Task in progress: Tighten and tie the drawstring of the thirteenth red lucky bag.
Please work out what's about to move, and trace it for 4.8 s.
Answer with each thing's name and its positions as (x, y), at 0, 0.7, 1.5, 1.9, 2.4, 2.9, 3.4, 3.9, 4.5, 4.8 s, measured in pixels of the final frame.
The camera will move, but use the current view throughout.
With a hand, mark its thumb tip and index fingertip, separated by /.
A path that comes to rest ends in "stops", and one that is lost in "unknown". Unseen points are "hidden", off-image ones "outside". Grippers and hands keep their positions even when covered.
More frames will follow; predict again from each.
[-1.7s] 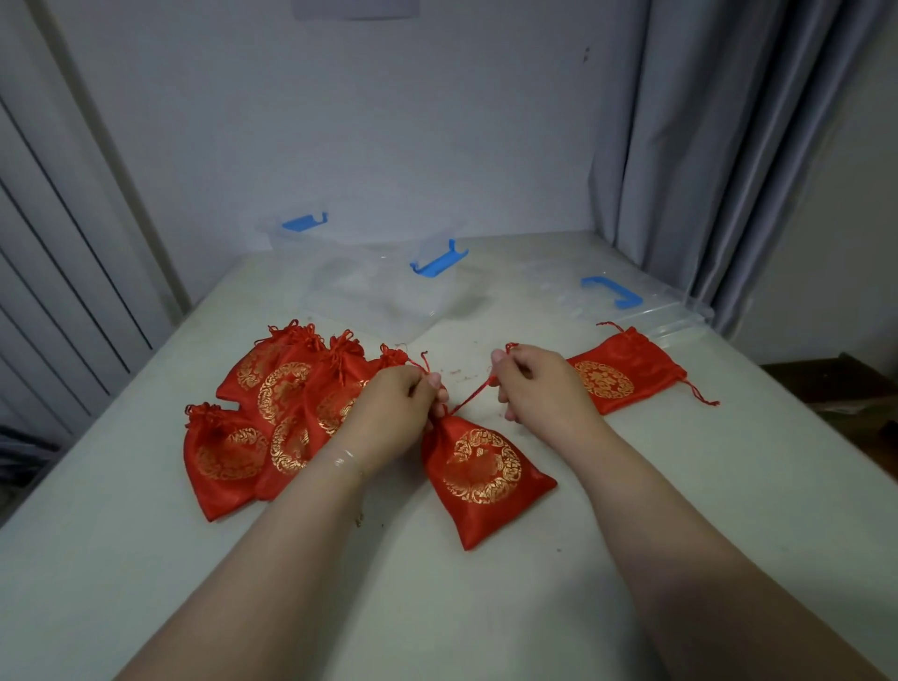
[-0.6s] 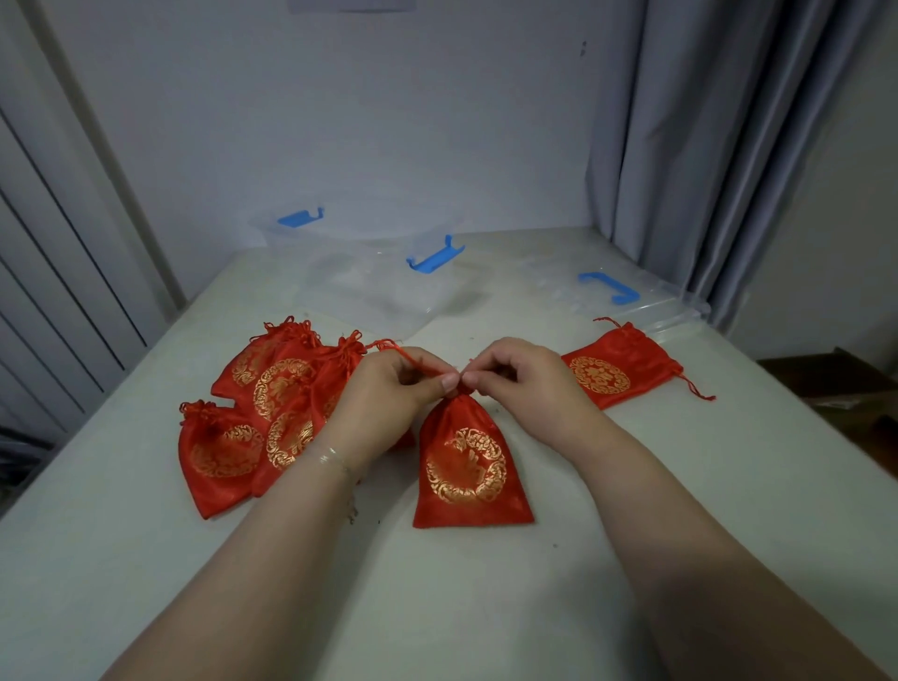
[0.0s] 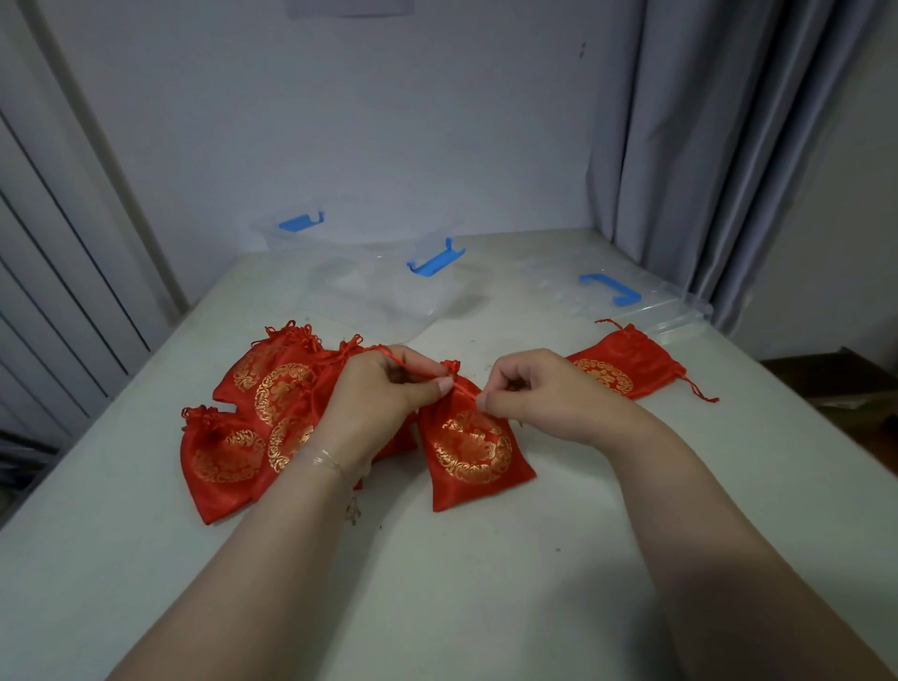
red lucky bag with gold emblem: (473, 447) (467, 462) (456, 446) (461, 454) (469, 467) (456, 476) (459, 466) (464, 453) (443, 470) (433, 468)
left hand: (451, 384)/(445, 375) (458, 372)/(467, 361) (453, 373)/(455, 385) (476, 380)/(474, 393) (457, 364)/(458, 382) (444, 400)/(447, 403) (456, 381)/(457, 375) (449, 386)/(449, 375) (450, 386)/(456, 370) (441, 378)/(453, 375)
right hand: (470, 400)/(484, 414) (467, 364)/(466, 369) (490, 371)/(493, 369) (484, 374)/(481, 377) (469, 377)/(470, 373) (464, 401)/(455, 390) (462, 373)/(464, 382) (461, 389)/(463, 402) (455, 385)/(462, 388) (448, 378)/(458, 388)

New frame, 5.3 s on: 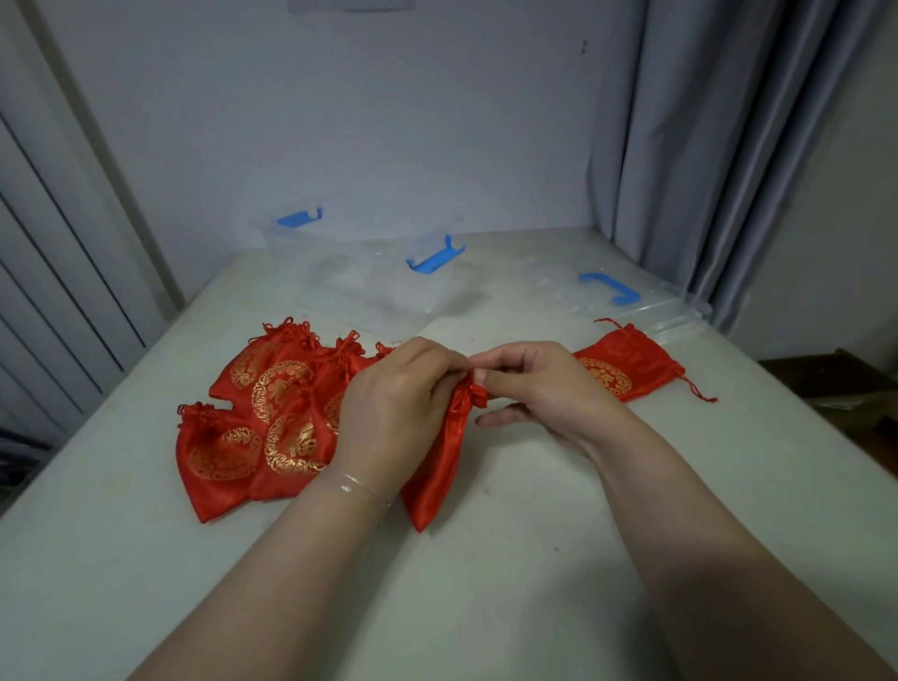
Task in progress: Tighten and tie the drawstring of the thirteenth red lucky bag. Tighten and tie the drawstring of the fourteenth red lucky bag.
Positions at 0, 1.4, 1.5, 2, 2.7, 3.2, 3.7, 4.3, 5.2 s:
red lucky bag with gold emblem: (436, 461) (371, 379) (340, 388) (225, 450) stops
red lucky bag with gold emblem: (622, 365) (622, 365) (622, 365) (616, 357) (439, 399) (472, 414) (545, 445) (460, 472) (477, 449)
left hand: (458, 367)/(466, 367) (339, 309)/(340, 303) (296, 335)/(302, 313) (423, 342)/(440, 326) (437, 386)/(444, 351) (409, 330)/(446, 370) (480, 349)/(497, 394) (493, 364)/(499, 391) (474, 399)/(468, 403)
right hand: (471, 378)/(458, 370) (543, 345)/(549, 332) (549, 367)/(571, 348) (585, 382)/(583, 375) (496, 316)/(495, 369) (538, 319)/(498, 326) (548, 339)/(533, 362) (512, 363)/(515, 391) (489, 321)/(452, 355)

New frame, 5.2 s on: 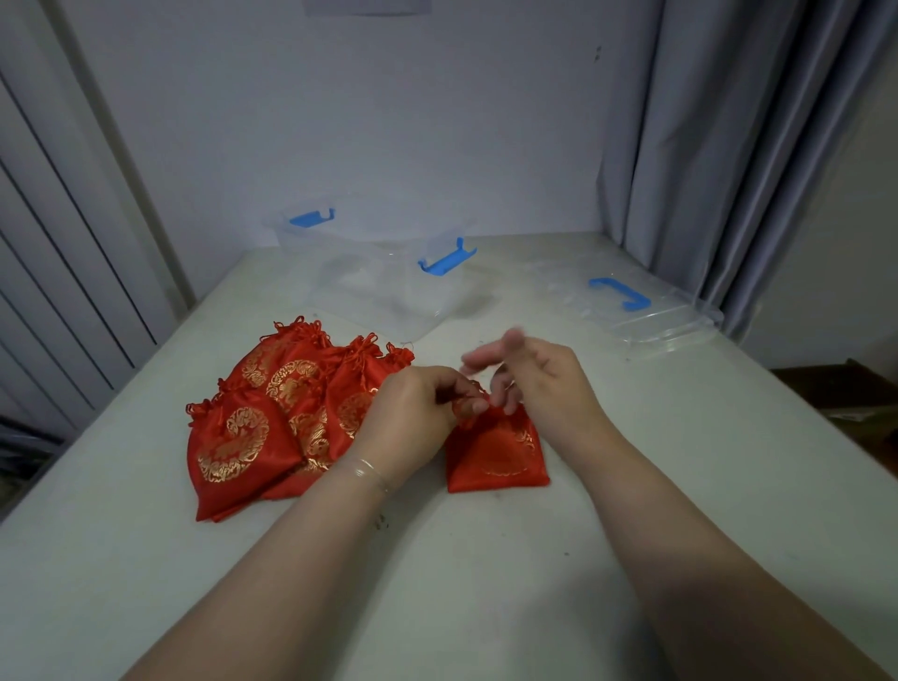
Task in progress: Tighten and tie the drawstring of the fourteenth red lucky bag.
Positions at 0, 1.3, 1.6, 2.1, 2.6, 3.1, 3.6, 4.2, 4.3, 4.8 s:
red lucky bag with gold emblem: (495, 449) (501, 435) (514, 461) (465, 474) (453, 477) (451, 454) (526, 446) (515, 450) (510, 458) (481, 474)
left hand: (485, 401)/(479, 405) (463, 382)/(466, 372) (466, 393)/(472, 380) (458, 383)/(481, 364) (460, 370)/(484, 368) (434, 359)/(444, 363) (485, 378)/(472, 409) (485, 357)/(502, 377) (481, 355)/(492, 385) (453, 351)/(461, 397)
right hand: (503, 324)/(464, 357) (519, 327)/(527, 354) (492, 338)/(484, 360) (481, 378)/(478, 387) (480, 392)/(473, 387) (489, 389)/(490, 395) (504, 369)/(503, 369) (492, 368)/(489, 372) (485, 379)/(487, 384) (480, 391)/(480, 389)

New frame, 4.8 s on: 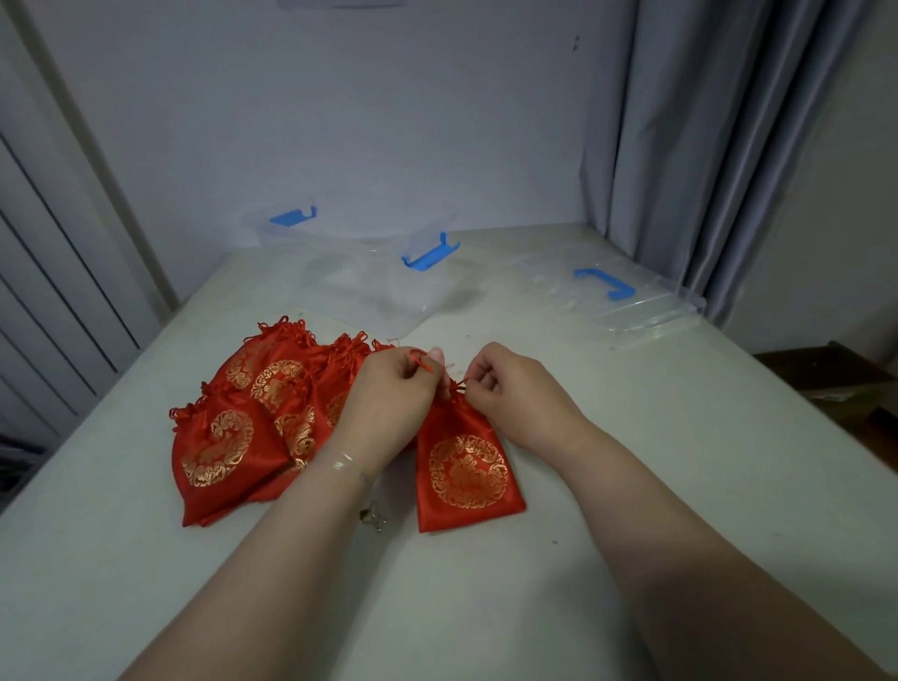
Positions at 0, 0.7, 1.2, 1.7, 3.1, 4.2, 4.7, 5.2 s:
red lucky bag with gold emblem: (467, 466) (439, 474) (414, 462) (453, 444) (429, 435) (433, 449) (440, 436) (403, 402)
left hand: (437, 345)/(446, 390) (457, 396)/(454, 395) (457, 378)/(467, 372) (438, 380)/(437, 368) (442, 358)/(450, 351) (438, 359)/(430, 366) (442, 358)/(438, 360) (314, 323)/(315, 309)
right hand: (466, 384)/(466, 383) (447, 379)/(438, 380) (463, 368)/(452, 384) (456, 380)/(469, 400) (463, 341)/(471, 366) (473, 373)/(478, 374) (459, 352)/(462, 349) (398, 358)/(399, 360)

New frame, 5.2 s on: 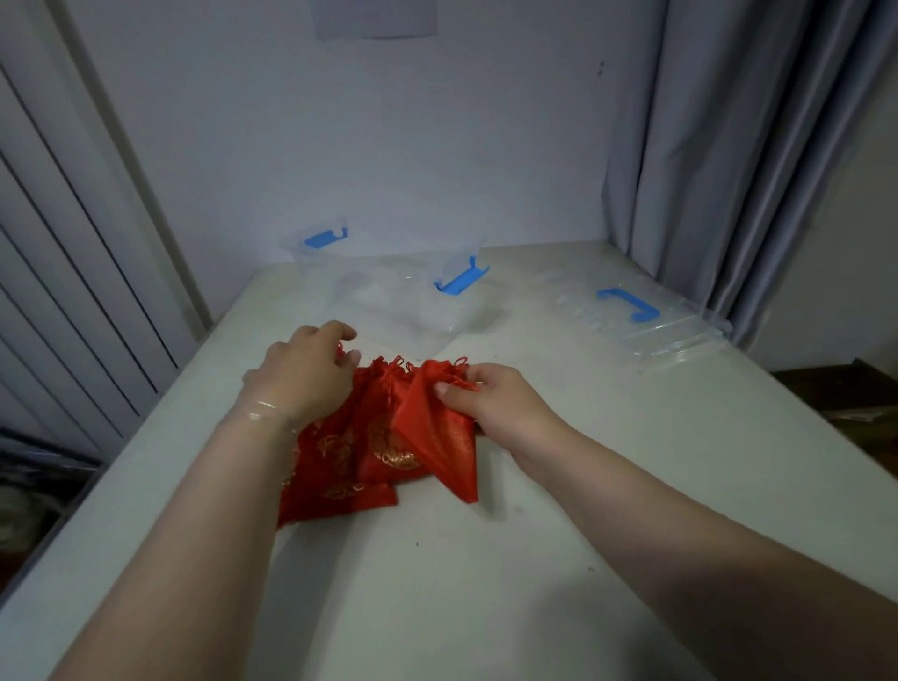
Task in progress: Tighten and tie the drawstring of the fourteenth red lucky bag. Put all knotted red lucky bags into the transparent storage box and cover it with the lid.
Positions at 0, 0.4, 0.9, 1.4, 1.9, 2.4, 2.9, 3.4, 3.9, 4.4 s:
red lucky bag with gold emblem: (274, 476) (274, 476) (274, 476) (274, 476) (274, 476) (274, 476) (274, 476) (265, 493) (247, 409) (316, 447)
red lucky bag with gold emblem: (441, 428) (361, 437) (444, 404) (584, 328) (534, 240) (494, 340) stops
large bunch of red lucky bags: (358, 442) (358, 442) (418, 384) (546, 309) (529, 213) (492, 347) stops
small bunch of red lucky bags: (293, 384) (293, 384) (293, 384) (293, 384) (293, 384) (293, 384) (293, 384) (314, 392) (361, 406) (395, 432)
transparent storage box with blue latches: (390, 296) (390, 296) (383, 288) (451, 303) (491, 318) stops
left hand: (353, 348)/(353, 334) (318, 312)/(312, 267) (354, 271)/(355, 260) (464, 281)/(465, 284) (435, 314)/(442, 303) (435, 304)/(435, 290) (311, 400)/(273, 385) (278, 479)/(276, 452) (256, 400)/(260, 391) (328, 437)/(346, 381)
right hand: (435, 385)/(437, 387) (330, 413)/(380, 348) (417, 382)/(413, 374) (546, 309)/(535, 288) (532, 195)/(537, 176) (486, 260)/(504, 215) (350, 417)/(337, 391) (303, 384)/(342, 341) (363, 400)/(373, 395) (383, 420)/(380, 382)

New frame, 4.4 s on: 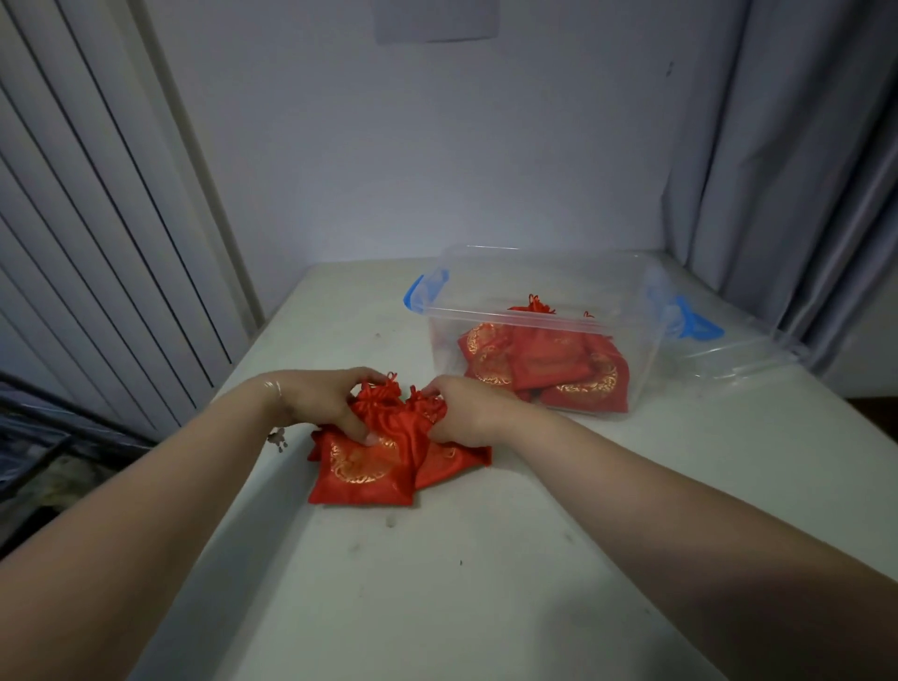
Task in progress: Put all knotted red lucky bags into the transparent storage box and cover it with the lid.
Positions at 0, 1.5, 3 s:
large bunch of red lucky bags: (544, 364) (535, 398) (536, 401)
small bunch of red lucky bags: (439, 442) (507, 354) (489, 347)
transparent storage box with blue latches: (542, 331) (534, 353) (527, 360)
transparent lid with blue handle: (696, 324) (700, 322) (521, 301)
left hand: (374, 444)/(393, 387) (533, 293)/(505, 322) (413, 303)/(391, 299)
right hand: (429, 430)/(426, 391) (699, 283)/(684, 281) (634, 315)/(621, 309)

